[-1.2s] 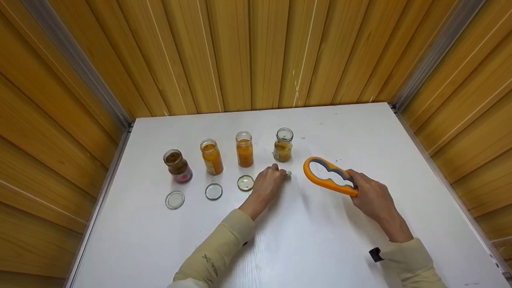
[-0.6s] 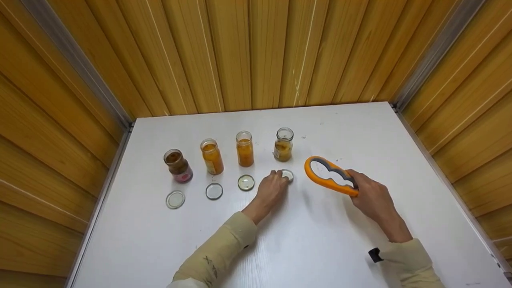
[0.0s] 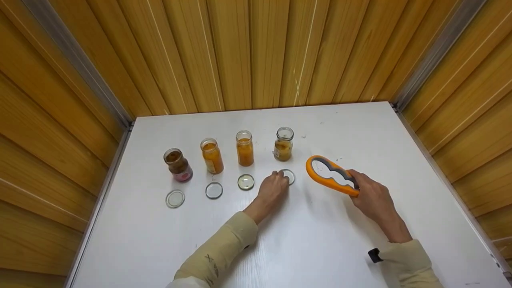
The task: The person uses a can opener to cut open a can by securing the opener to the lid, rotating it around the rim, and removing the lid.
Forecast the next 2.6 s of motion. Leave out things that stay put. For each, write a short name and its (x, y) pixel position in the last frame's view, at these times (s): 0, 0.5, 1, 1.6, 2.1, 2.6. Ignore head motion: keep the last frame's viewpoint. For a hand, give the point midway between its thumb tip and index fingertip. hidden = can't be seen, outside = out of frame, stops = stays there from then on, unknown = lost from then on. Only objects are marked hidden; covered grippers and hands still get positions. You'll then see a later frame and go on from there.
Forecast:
orange and grey jar opener: (334, 176) (334, 175) (337, 170) (345, 164) (348, 162) (350, 166)
left hand: (286, 184) (284, 178) (273, 183) (241, 186) (205, 189) (179, 196)

